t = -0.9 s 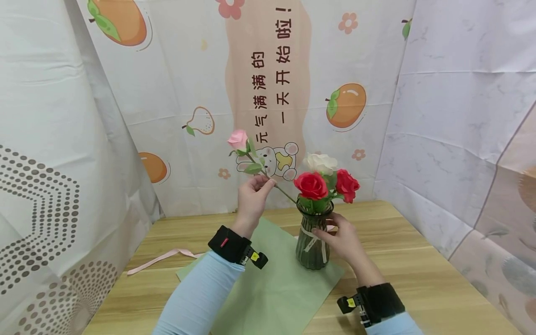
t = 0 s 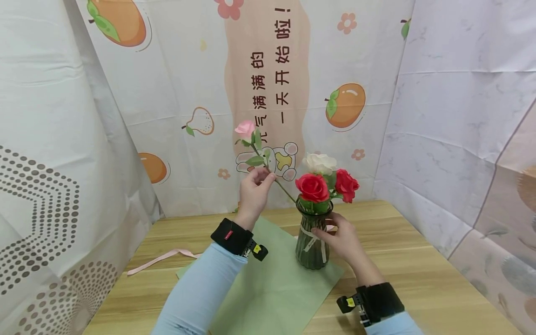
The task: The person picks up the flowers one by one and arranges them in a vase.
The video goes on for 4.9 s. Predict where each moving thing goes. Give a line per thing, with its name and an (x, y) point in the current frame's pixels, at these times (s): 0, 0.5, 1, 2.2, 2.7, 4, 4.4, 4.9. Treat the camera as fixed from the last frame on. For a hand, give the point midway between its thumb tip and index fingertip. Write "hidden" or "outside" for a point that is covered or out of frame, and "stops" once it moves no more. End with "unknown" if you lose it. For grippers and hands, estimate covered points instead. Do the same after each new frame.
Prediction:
pink rose: (254, 146) (261, 150) (273, 157) (287, 165) (286, 173) (292, 180) stops
left hand: (278, 174) (284, 178) (292, 186) (302, 192) (303, 200) stops

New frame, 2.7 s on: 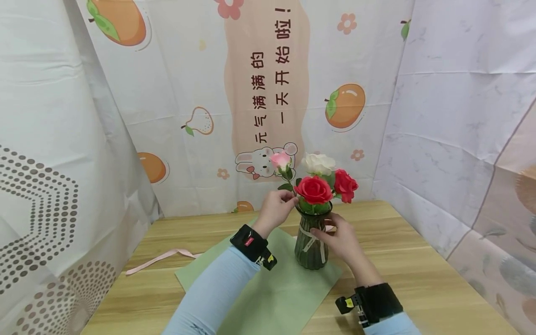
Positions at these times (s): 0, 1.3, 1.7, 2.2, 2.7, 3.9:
pink rose: (286, 173) (291, 180) stops
left hand: (303, 201) (303, 194) (306, 198) (302, 198) (286, 198) (246, 218)
right hand: (322, 223) (322, 222) (322, 223) (322, 223) (322, 223) (332, 216)

